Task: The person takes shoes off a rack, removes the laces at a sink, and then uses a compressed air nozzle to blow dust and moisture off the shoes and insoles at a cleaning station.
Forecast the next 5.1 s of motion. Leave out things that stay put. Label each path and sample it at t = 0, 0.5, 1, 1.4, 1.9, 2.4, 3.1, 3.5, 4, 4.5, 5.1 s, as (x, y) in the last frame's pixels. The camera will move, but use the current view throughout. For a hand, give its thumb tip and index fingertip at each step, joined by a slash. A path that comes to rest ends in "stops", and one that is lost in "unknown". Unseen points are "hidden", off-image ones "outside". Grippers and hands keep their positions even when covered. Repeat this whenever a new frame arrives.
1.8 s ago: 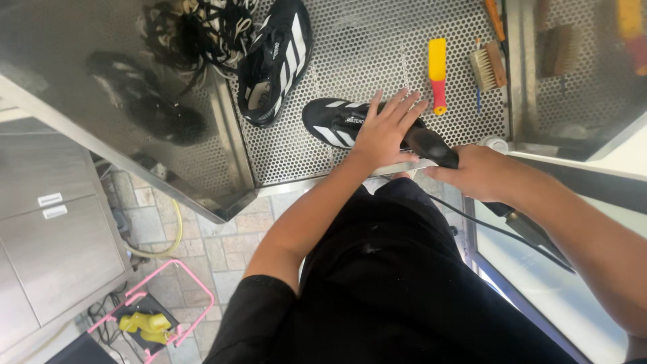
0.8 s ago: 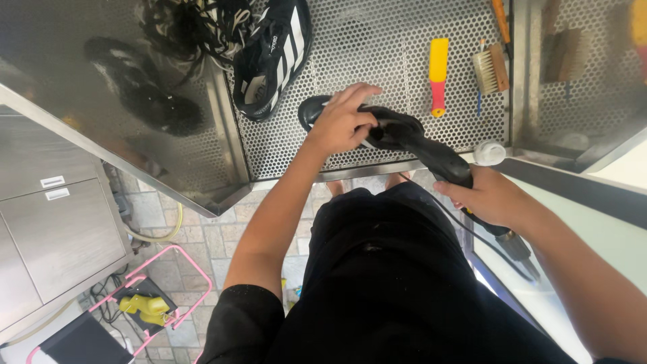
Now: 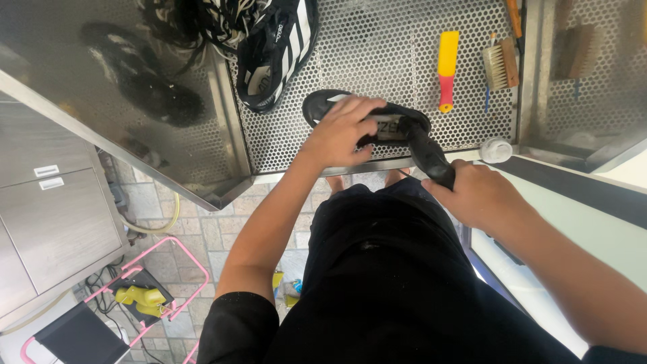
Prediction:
black air gun with yellow trigger: (437, 167) (435, 170) (465, 177) (455, 177) (456, 172) (464, 177) (469, 106) (450, 57) (450, 74) stops
beige Adizero insole: (384, 128) (384, 128) (384, 128) (381, 130) (385, 129) (380, 132) (386, 136) (386, 140) (387, 139) (377, 134) (374, 141)
left hand: (366, 147)/(363, 137) (320, 105)/(327, 104) (369, 159)/(369, 120) (361, 152)/(367, 117) (362, 142)/(372, 125) (357, 137)/(371, 122) (358, 141)/(374, 128) (361, 141)/(374, 133) (366, 139)/(379, 134) (359, 150)/(366, 133) (367, 158)/(367, 125)
right hand: (425, 184)/(458, 190) (424, 190)/(455, 192) (449, 205)/(471, 210) (444, 202)/(464, 202) (444, 198)/(461, 194) (450, 202)/(462, 207) (452, 130)/(456, 121) (434, 82)/(455, 75) (407, 133)/(426, 104) (395, 122)/(399, 112) (392, 142)/(395, 139)

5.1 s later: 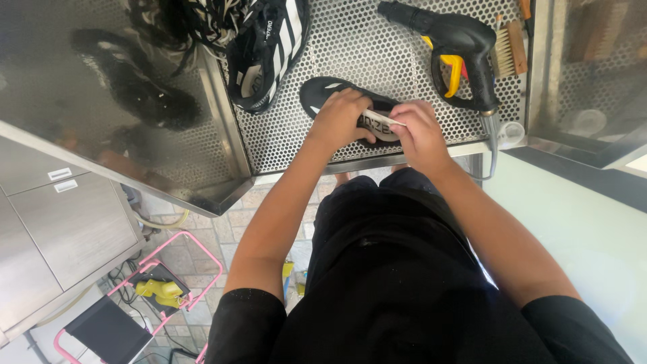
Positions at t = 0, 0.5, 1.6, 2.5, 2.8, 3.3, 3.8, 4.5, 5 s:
black sneaker with white stripes: (359, 111) (359, 111) (316, 130) (280, 122) stops
black sneaker with white stripes: (268, 51) (268, 51) (267, 44) (344, 106) (339, 109) (342, 119) (343, 110) stops
beige Adizero insole: (376, 123) (442, 102) (352, 55) stops
left hand: (372, 142)/(370, 108) (366, 142)/(371, 131) (280, 65)/(272, 58) (349, 137)/(336, 106) (348, 127)/(345, 127) (327, 110)/(330, 101) (345, 116)/(346, 116) (354, 123)/(358, 125) (364, 122)/(372, 121)
right hand: (396, 123)/(399, 120) (496, 84)/(491, 94) (332, 172)/(333, 128) (385, 128)/(380, 119) (379, 126)/(380, 127) (378, 125)/(376, 114) (379, 113)/(384, 105) (370, 135)/(378, 103) (368, 133)/(378, 103)

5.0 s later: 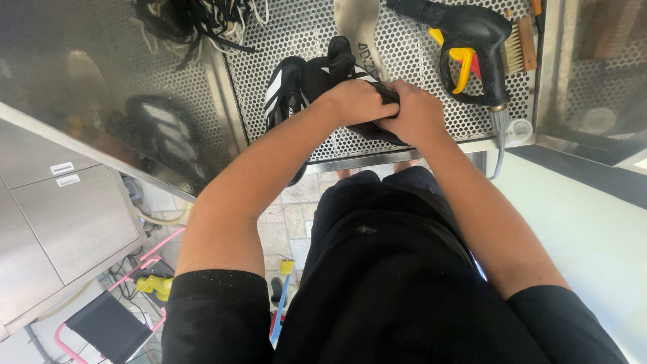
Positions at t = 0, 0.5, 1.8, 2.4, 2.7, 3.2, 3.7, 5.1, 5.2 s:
black sneaker with white stripes: (354, 96) (359, 93) (357, 101) (359, 106) (356, 106) (354, 110) (353, 104) (358, 109) (357, 111)
left hand: (374, 110)/(383, 108) (378, 112)/(383, 104) (372, 109)/(376, 107) (379, 115)/(389, 107) (375, 120)/(385, 105) (375, 121)/(377, 117) stops
right hand: (379, 121)/(389, 89) (374, 127)/(393, 90) (379, 127)/(393, 95) (389, 114)/(390, 96) (372, 133)/(400, 102) (383, 122)/(398, 109) (378, 134)/(394, 107) (388, 135)/(398, 109) (384, 133)/(395, 110)

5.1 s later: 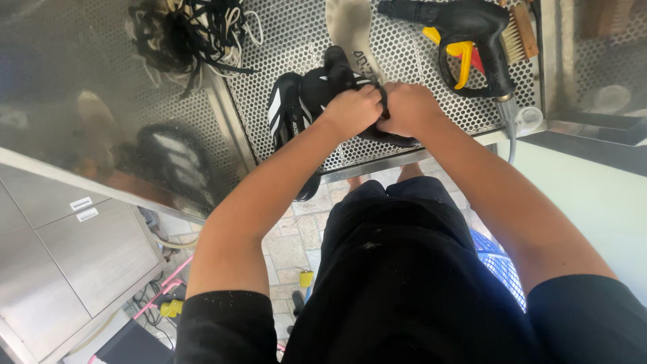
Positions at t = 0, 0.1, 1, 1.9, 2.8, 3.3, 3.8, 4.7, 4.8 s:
black sneaker with white stripes: (352, 103) (351, 105) (353, 90) (369, 73) (364, 83) (359, 89) (365, 86) stops
beige Adizero insole: hidden hidden hidden (372, 87) (374, 121) (377, 114) stops
left hand: (369, 114)/(368, 113) (369, 114)/(368, 112) (363, 102)/(361, 99) (378, 111)/(365, 109) (366, 99)/(371, 104) (365, 91)/(369, 86) (367, 89)/(371, 78) (359, 77)/(363, 72) (360, 80)/(366, 74)
right hand: (384, 126)/(391, 99) (380, 124)/(389, 101) (388, 105)/(390, 98) (388, 111)/(384, 87) (390, 114)/(391, 92) (378, 120)/(375, 104) (378, 125)/(384, 68) (383, 122)/(381, 75) (384, 121)/(382, 69)

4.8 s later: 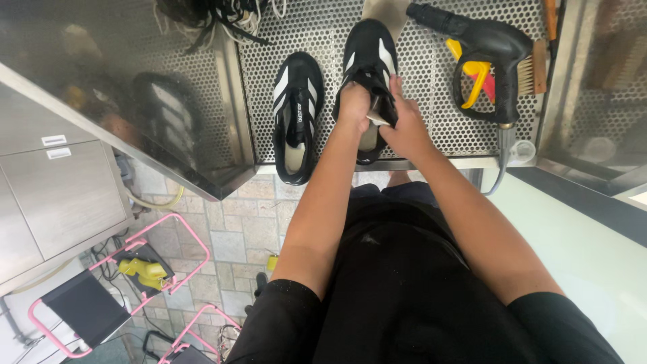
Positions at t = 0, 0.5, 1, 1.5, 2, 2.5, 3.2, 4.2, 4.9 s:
black sneaker with white stripes: (368, 86) (382, 83) (374, 102) (366, 112) (314, 112) (330, 145) stops
black air gun with yellow trigger: (494, 41) (494, 41) (494, 41) (494, 41) (494, 41) (494, 41) (523, 91) (539, 140) (511, 123)
beige Adizero insole: (385, 12) (385, 12) (385, 12) (385, 12) (385, 12) (352, 79) (462, 85) (476, 48) (435, 33)
beige Adizero insole: (376, 117) (366, 132) (356, 148) (337, 143) (274, 178) (280, 161) (375, 69) (351, 76) (351, 76)
left hand: (365, 82)/(372, 77) (393, 87)/(396, 80) (375, 113)/(379, 109) (379, 104)/(383, 107) (273, 170)/(275, 163) (274, 163)/(279, 156) (415, 83)/(412, 78) (421, 97)/(412, 68) (422, 129)/(436, 85)
right hand: (386, 128)/(396, 78) (384, 119)/(392, 85) (415, 68)/(402, 53) (407, 64)/(400, 63) (316, 55)/(320, 56) (357, 88)/(362, 75) (526, 130)/(543, 120) (537, 175)/(526, 164) (506, 150)/(500, 162)

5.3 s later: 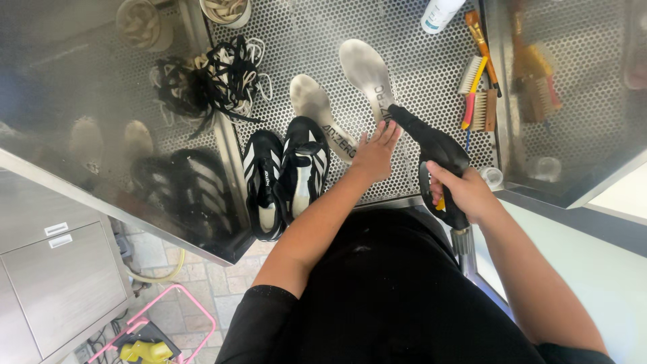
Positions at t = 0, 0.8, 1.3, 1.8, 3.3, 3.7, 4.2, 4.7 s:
black air gun with yellow trigger: (444, 150) (443, 148) (437, 163) (437, 158) (450, 179) (441, 181) (431, 183) (428, 181)
left hand: (383, 162)/(399, 127) (383, 163)/(400, 127) (383, 162)/(403, 129) (382, 161)/(402, 130) (378, 86)/(380, 68) (379, 76)/(379, 66) (383, 81)/(378, 73) (372, 86)/(372, 82)
right hand: (431, 165)/(435, 180) (429, 162)/(430, 173) (421, 176)/(424, 188) (419, 172)/(424, 183) (429, 196)/(431, 199) (421, 197)/(421, 201) (410, 201)/(411, 203) (407, 200)/(409, 203)

